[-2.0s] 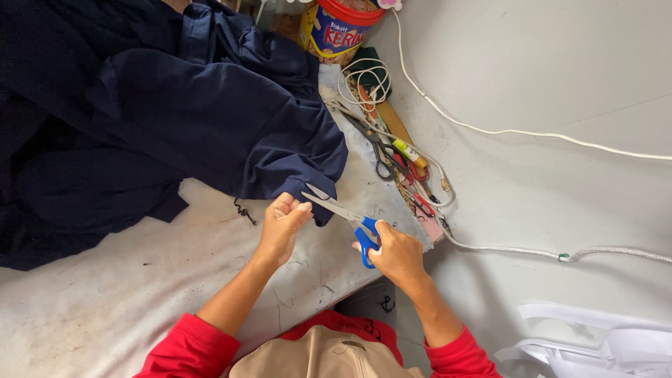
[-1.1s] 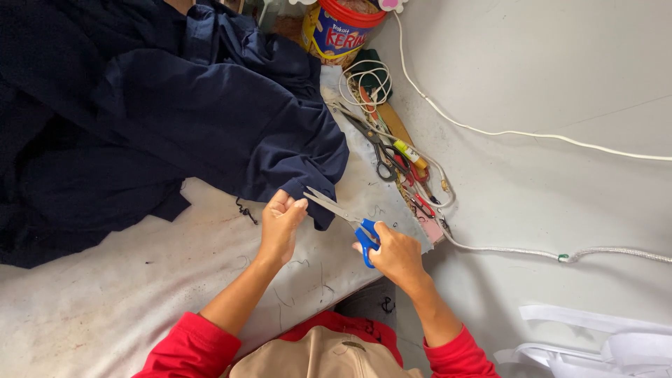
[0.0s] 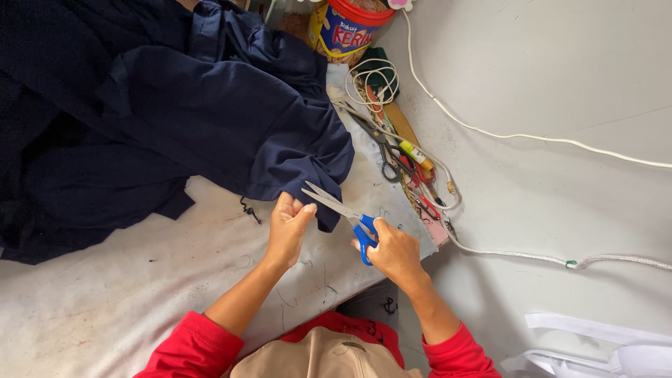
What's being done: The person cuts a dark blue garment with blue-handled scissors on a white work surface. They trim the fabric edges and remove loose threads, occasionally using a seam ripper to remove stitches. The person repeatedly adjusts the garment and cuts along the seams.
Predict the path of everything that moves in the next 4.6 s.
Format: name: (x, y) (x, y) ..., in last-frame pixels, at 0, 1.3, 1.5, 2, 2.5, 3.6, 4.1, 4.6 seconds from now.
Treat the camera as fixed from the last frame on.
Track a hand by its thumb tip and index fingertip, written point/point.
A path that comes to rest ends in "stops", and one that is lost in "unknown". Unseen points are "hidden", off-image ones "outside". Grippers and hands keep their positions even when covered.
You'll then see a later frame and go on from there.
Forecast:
blue-handled scissors: (350, 214) (375, 195) (392, 195) (451, 209) (459, 213) (440, 230) (430, 229) (434, 246)
dark blue garment: (252, 126) (257, 145) (258, 150) (293, 156) (302, 154) (298, 160) (304, 158) (315, 140)
left hand: (312, 207)/(301, 183) (358, 235)/(352, 231) (324, 210)/(323, 214) (306, 204)/(304, 208) (273, 187)/(272, 198) (220, 152)/(215, 174) (219, 157)/(214, 182) (239, 66)/(242, 82)
right hand: (362, 243)/(372, 233) (353, 227)/(363, 219) (368, 232)/(378, 224) (421, 240)/(431, 236) (436, 245)/(444, 241) (419, 264)/(425, 258) (414, 262)/(419, 255) (415, 269)/(422, 263)

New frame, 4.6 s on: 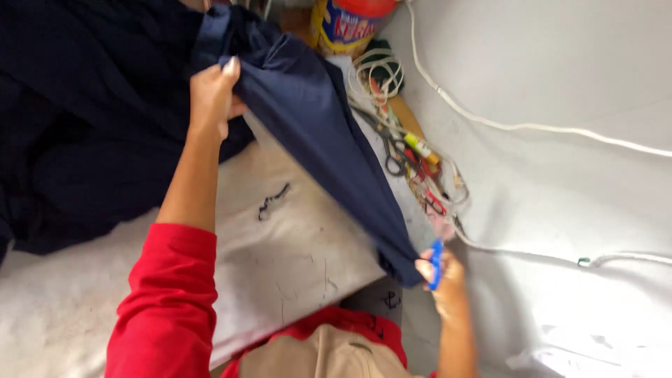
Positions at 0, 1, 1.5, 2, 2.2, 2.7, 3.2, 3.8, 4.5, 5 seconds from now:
blue-handled scissors: (439, 239) (380, 241) (367, 219) (363, 214) (363, 215) (355, 210) (356, 207) (341, 198) (343, 199) (338, 191)
dark blue garment: (315, 131) (313, 135) (298, 129) (300, 126) (301, 127) (305, 128) (303, 127) (306, 126) (302, 126) (295, 125)
left hand: (237, 57)/(240, 72) (307, 185)/(303, 187) (309, 181)/(309, 172) (310, 183)/(310, 168) (310, 186)/(309, 170) (310, 193)/(304, 173) (309, 193)/(302, 170) (307, 192)/(299, 172) (294, 179)/(288, 158) (289, 170)/(281, 147)
right hand: (419, 263)/(427, 256) (373, 279)/(388, 264) (369, 251)/(383, 236) (376, 243)/(383, 235) (378, 243)/(383, 234) (371, 239)/(374, 229) (371, 239)/(376, 226) (358, 227)/(361, 217) (357, 226)/(362, 218) (343, 219)/(359, 213)

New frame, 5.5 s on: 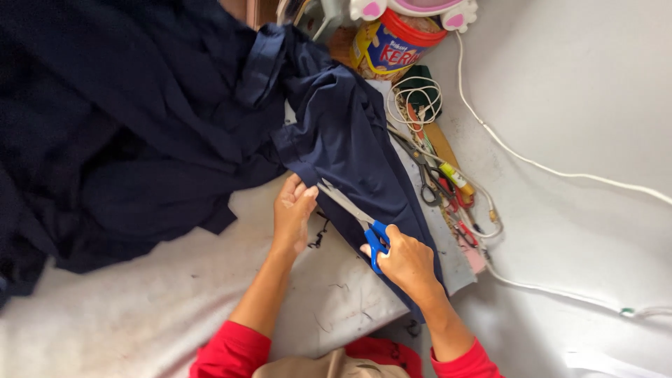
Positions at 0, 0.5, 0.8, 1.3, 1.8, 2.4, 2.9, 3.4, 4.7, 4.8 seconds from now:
blue-handled scissors: (364, 219) (369, 220) (374, 216) (369, 218) (417, 202) (295, 76) (422, 4) (450, 191) (473, 224) (474, 223)
dark blue garment: (343, 149) (356, 157) (359, 159) (360, 161) (357, 159) (338, 169) (297, 149) (354, 161) (387, 182) (385, 183)
left hand: (319, 188)/(309, 166) (320, 196)/(307, 174) (323, 201)/(310, 173) (328, 195)/(323, 177) (345, 211)/(335, 204) (346, 326)/(349, 323) (263, 196)/(254, 192) (377, 236)/(367, 251) (315, 233)/(324, 209) (314, 231)/(321, 206)
right hand: (372, 248)/(384, 243) (369, 252)/(375, 246) (361, 244)/(372, 242) (357, 245)/(366, 246) (367, 231)/(374, 226) (295, 122)/(324, 102) (373, 48)/(386, 45) (432, 215)/(438, 210) (465, 251)/(482, 243) (470, 249)/(483, 240)

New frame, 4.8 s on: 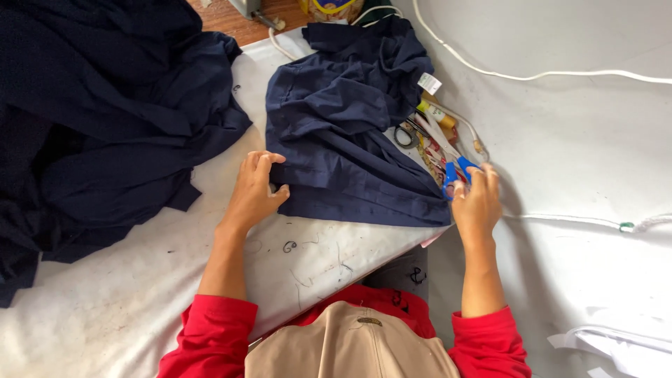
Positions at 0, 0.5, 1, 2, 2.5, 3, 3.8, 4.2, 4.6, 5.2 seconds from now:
blue-handled scissors: (449, 153) (451, 178) (451, 178) (452, 190) (383, 182) (396, 204) (413, 228) (369, 225) (376, 222) (369, 218)
dark blue garment: (346, 128) (347, 123) (375, 99) (339, 131) (331, 129) (332, 132) (328, 132) (332, 123) stops
left hand: (283, 190)/(281, 163) (284, 169)/(282, 154) (203, 73)/(205, 37) (247, 163)/(236, 161) (285, 179)/(277, 183) (282, 177)/(271, 175) (310, 200)/(301, 200) (319, 199)/(324, 193) (320, 199)/(324, 191) (330, 209)/(322, 188)
right hand: (457, 184)/(469, 172) (359, 163)/(349, 149) (512, 197)/(515, 172) (454, 224)/(457, 221) (394, 222)/(408, 199) (418, 241)/(433, 225) (411, 277)/(406, 269) (380, 261)/(397, 243) (402, 253)/(407, 239) (396, 249)/(402, 236)

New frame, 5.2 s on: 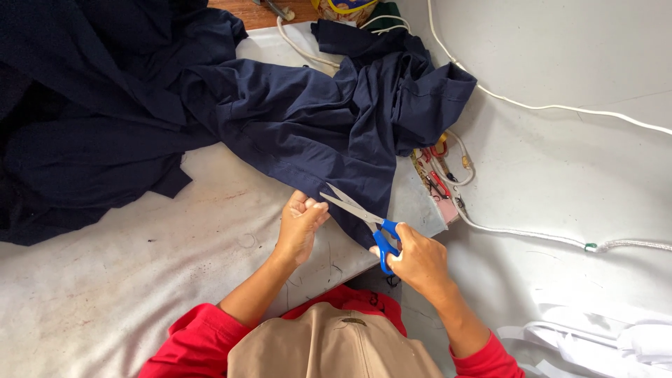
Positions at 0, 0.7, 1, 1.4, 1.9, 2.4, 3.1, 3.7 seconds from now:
blue-handled scissors: (371, 219) (366, 209) (359, 206) (360, 204) (354, 198) (347, 192) (330, 182) (323, 181)
left hand: (325, 208)/(317, 185) (323, 202)/(309, 175) (311, 195)/(302, 173) (304, 187)/(295, 166) (295, 182)/(286, 161) (290, 180)/(280, 161) (278, 161)/(262, 136) (276, 157)/(275, 142)
right hand: (388, 252)/(395, 240) (386, 240)/(393, 231) (378, 237)/(385, 224) (381, 236)/(385, 220) (376, 229)/(379, 215) (370, 222)/(371, 208) (345, 211)/(354, 201) (329, 207)/(351, 206)

